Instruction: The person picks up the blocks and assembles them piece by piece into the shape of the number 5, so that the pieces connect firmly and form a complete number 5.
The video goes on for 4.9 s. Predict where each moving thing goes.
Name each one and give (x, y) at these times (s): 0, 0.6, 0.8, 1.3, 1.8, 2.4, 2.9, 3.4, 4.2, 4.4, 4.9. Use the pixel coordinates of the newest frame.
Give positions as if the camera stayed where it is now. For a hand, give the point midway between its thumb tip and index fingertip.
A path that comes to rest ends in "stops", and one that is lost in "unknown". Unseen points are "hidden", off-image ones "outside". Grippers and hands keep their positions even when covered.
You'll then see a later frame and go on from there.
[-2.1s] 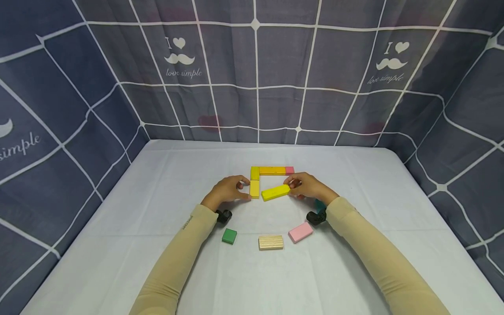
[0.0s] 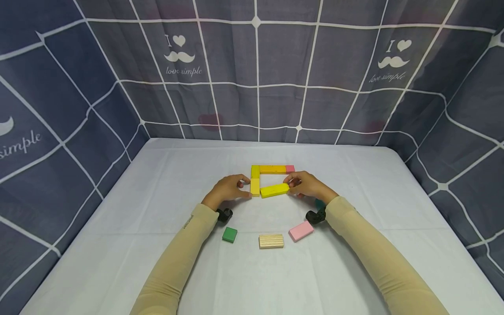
left hand: (248, 190) (248, 190) (248, 190) (248, 189) (247, 189) (242, 193) (238, 203) (232, 218) (228, 234) (227, 235) (221, 237)
right hand: (285, 190) (285, 189) (285, 189) (284, 188) (284, 186) (287, 185) (300, 180) (316, 177) (322, 180) (320, 181) (317, 184)

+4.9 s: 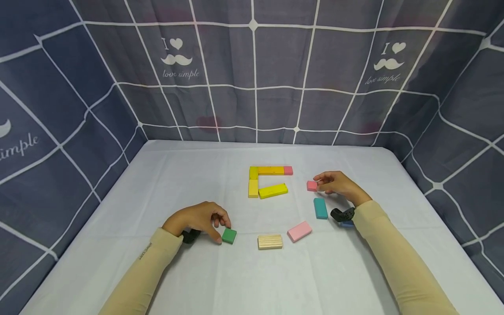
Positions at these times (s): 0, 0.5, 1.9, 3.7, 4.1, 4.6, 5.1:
small pink square block: (312, 186) (311, 185) (303, 187) (293, 191) stops
right hand: (316, 185) (315, 187) (305, 188) (295, 192) stops

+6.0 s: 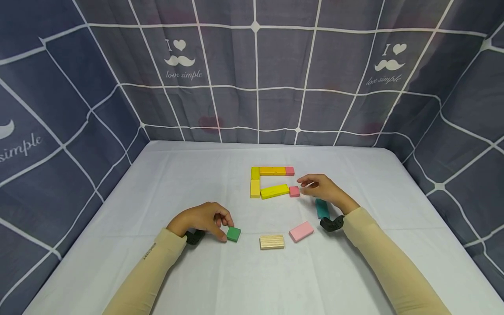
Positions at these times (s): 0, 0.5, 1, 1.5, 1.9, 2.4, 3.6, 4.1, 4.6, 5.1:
teal rectangular block: (322, 208) (322, 208) (322, 208) (322, 208) (322, 208) (322, 208) (320, 208) (313, 208) (307, 208) (303, 208)
right hand: (299, 187) (307, 185) (319, 188) (325, 193) (325, 199) (325, 207) (324, 210) (317, 209) (311, 208) (307, 209)

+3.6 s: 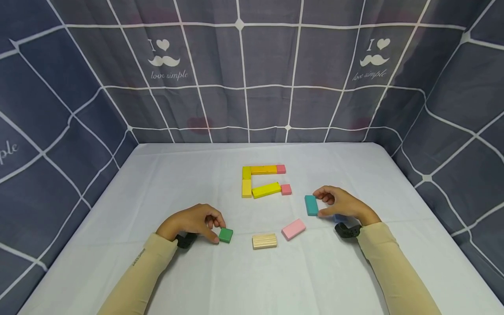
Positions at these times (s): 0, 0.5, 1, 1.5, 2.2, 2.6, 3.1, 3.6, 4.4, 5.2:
teal rectangular block: (311, 205) (304, 205) (298, 205) (294, 206) (291, 204) (289, 204) stops
right hand: (315, 206) (308, 206) (303, 206) (299, 207) (294, 206) stops

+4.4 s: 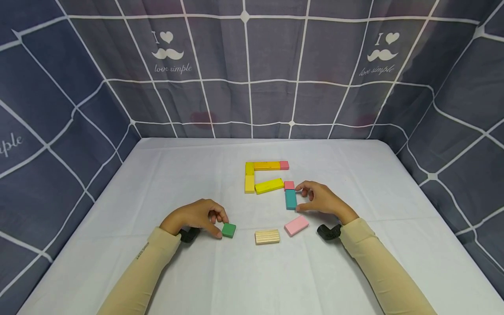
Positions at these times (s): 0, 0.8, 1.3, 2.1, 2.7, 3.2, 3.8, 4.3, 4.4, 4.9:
light pink rectangular block: (296, 226) (296, 226) (296, 226) (296, 226) (296, 226) (293, 225) (287, 222) (285, 219) stops
right hand: (295, 202) (295, 201) (299, 202) (301, 212) (302, 223) (299, 224) (293, 223) (291, 220) stops

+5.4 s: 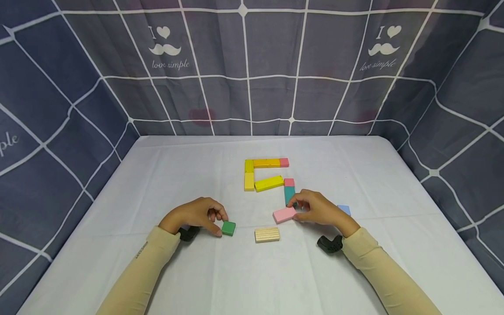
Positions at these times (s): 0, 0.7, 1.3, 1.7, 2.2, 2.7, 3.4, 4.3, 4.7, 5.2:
right hand: (291, 216) (291, 215) (292, 215) (292, 215) (292, 215) (292, 214) (290, 213) (278, 227) (275, 234) (273, 238)

